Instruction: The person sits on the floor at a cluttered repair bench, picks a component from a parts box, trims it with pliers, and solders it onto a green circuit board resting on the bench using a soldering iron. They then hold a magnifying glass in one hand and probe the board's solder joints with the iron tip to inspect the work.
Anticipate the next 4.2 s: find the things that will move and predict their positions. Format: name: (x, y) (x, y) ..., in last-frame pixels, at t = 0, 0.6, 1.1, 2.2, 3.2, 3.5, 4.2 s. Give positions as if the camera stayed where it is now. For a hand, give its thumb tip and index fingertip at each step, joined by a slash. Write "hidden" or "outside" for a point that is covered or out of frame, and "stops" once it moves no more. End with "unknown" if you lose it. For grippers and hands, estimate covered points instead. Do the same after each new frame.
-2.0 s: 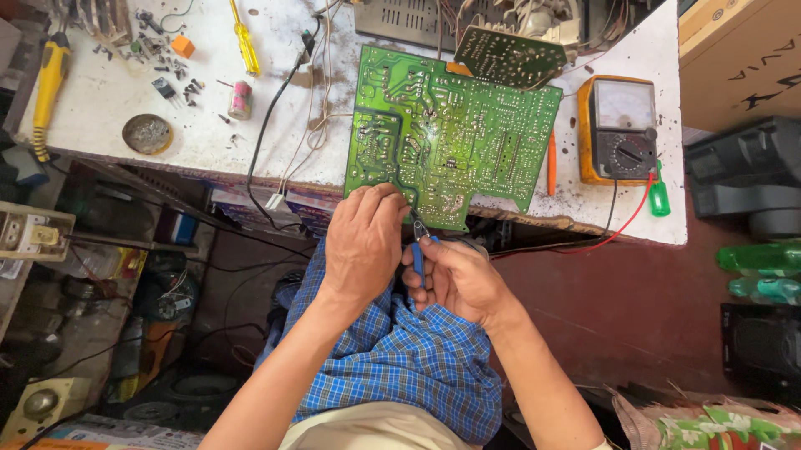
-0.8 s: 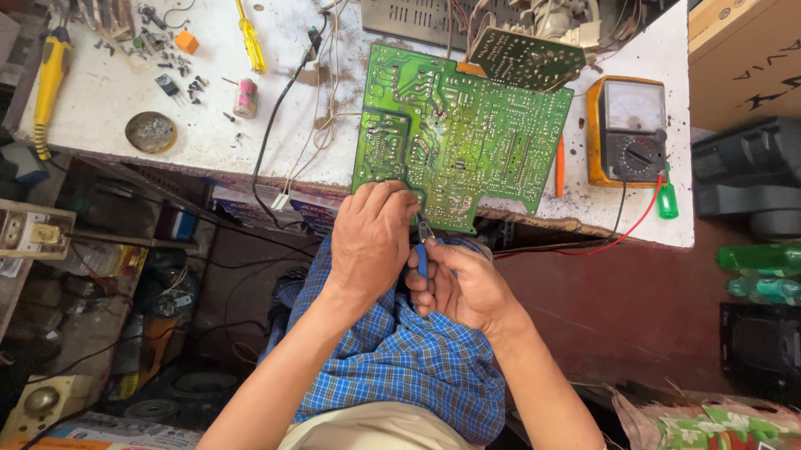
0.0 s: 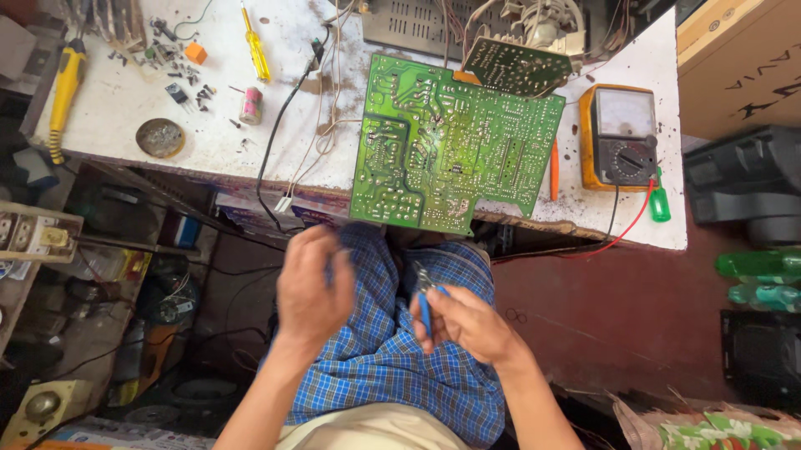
blue-handled cutting pliers: (427, 297) (461, 308) (467, 330) hidden hidden hidden hidden
yellow soldering iron: (71, 65) (71, 65) (71, 65) (71, 65) (69, 88) (227, 251) (590, 304)
left hand: (336, 254)/(331, 247) (401, 250)/(403, 248) (414, 208)/(419, 228) (183, 269)/(173, 267) (72, 155)/(59, 163) (262, 320)/(251, 307) (436, 384)/(433, 364)
right hand: (439, 288)/(420, 310) (471, 304)/(448, 306) (472, 323)/(452, 328) (373, 147)/(363, 140) (359, 260)/(362, 262) (275, 325)/(263, 302) (607, 304)/(594, 321)

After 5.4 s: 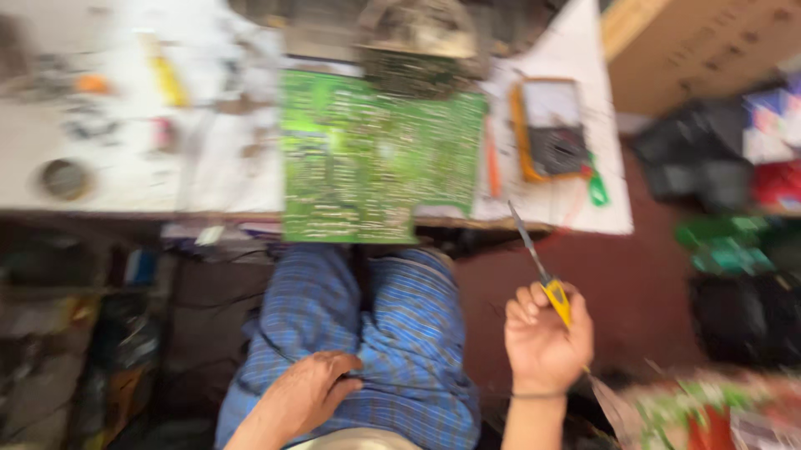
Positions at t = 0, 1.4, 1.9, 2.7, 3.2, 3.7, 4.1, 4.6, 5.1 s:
yellow soldering iron: (554, 292) (60, 169) (91, 202) (452, 225) (434, 221) (458, 244) (440, 240) stops
left hand: (357, 390)/(354, 374) (152, 407)/(165, 405) (216, 423)/(217, 431) (277, 196)/(263, 164) (278, 145)/(283, 125) (280, 151)/(289, 135) stops
right hand: (580, 304)/(563, 295) (55, 152)/(84, 170) (118, 192)/(138, 207) (472, 226)/(465, 229) (453, 223)/(446, 224) (479, 246)/(472, 247) (460, 242)/(454, 246) (471, 234)/(461, 238) (468, 233)/(458, 239)

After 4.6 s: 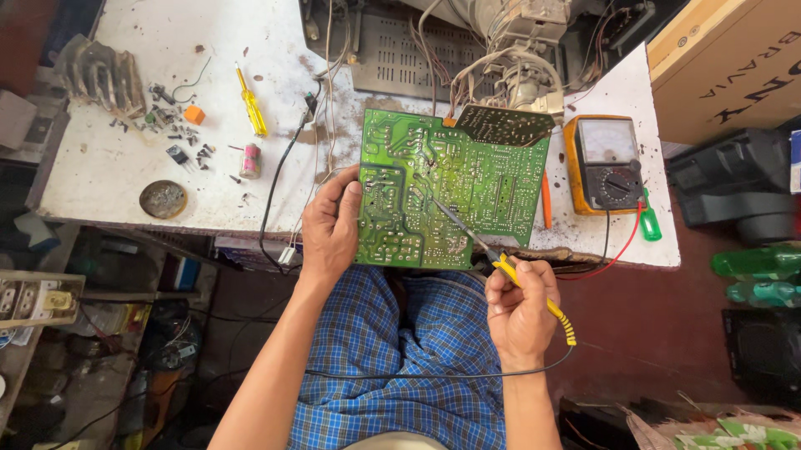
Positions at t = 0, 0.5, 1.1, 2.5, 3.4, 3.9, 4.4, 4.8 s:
yellow soldering iron: (506, 267) (503, 267) (498, 271) (514, 273) (602, 332) (613, 359) (596, 348) (591, 342)
left hand: (356, 184)/(365, 169) (357, 183)/(366, 171) (357, 185)/(365, 172) (359, 186)/(367, 173) (359, 222)/(352, 213) (366, 188)/(359, 179) (376, 189)/(370, 177) (386, 188)/(379, 173)
right hand: (527, 265)/(517, 268) (524, 263)/(513, 268) (519, 268)/(509, 275) (539, 276)/(532, 283) (624, 339)/(615, 362) (635, 361)/(627, 371) (619, 349)/(612, 354) (617, 344)/(606, 340)

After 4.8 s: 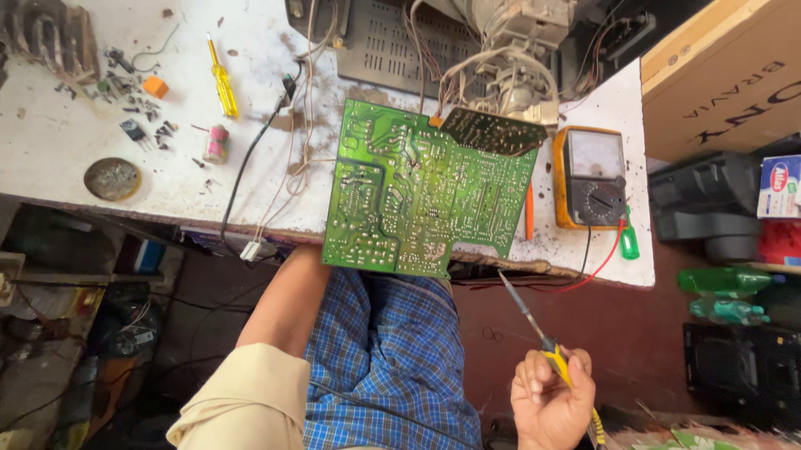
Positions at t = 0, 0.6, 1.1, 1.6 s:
yellow soldering iron: (556, 360) (552, 348) (551, 344) (550, 409)
left hand: (363, 184)/(357, 169) (335, 177)/(326, 159) (344, 231)/(336, 215) (337, 266)/(331, 246)
right hand: (581, 364)/(571, 359) (576, 349)/(569, 354) (574, 348)/(565, 352) (579, 410)/(559, 415)

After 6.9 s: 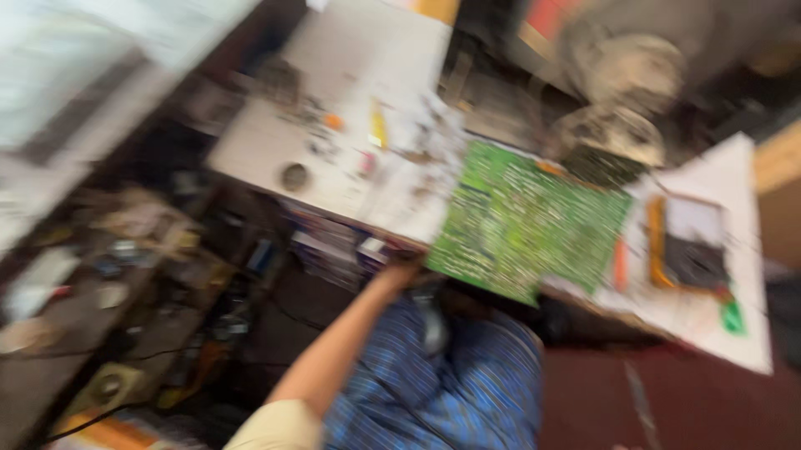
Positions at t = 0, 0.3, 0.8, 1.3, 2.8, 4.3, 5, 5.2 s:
yellow soldering iron: hidden (615, 449) outside outside (691, 442) (613, 318) (625, 323) (619, 321)
black magnifying glass: (432, 320) (400, 417) outside (391, 391) (528, 277) (538, 281) stops
left hand: (442, 261)/(427, 252) (426, 382)/(420, 372) outside/(408, 442) (384, 403)/(401, 389) (516, 312)/(512, 302) (527, 317)/(525, 294) stops
right hand: outside/(660, 431) outside outside outside outside (631, 317)/(631, 320) (647, 322)/(639, 330) (639, 321)/(633, 327)

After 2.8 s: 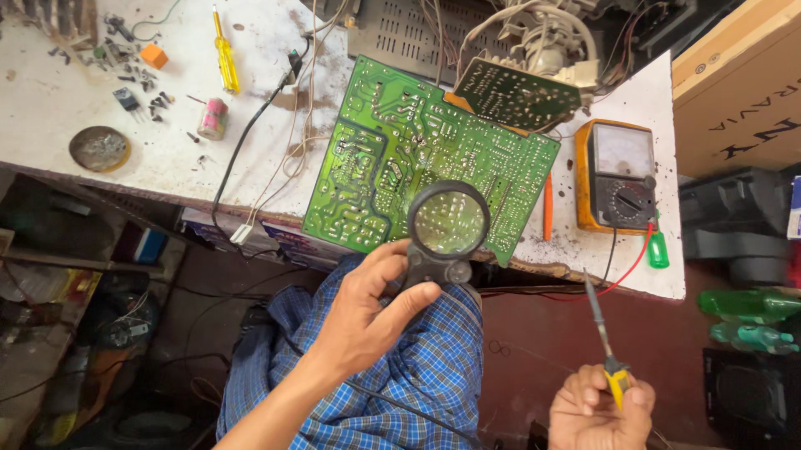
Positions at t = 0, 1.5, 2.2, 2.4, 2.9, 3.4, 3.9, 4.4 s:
yellow soldering iron: (617, 382) (540, 276) (553, 280) (546, 278) (540, 274) (545, 278) (539, 274) (543, 280)
right hand: (640, 393)/(618, 392) (559, 273)/(558, 277) (575, 276)/(567, 286) (568, 276)/(562, 284) stops

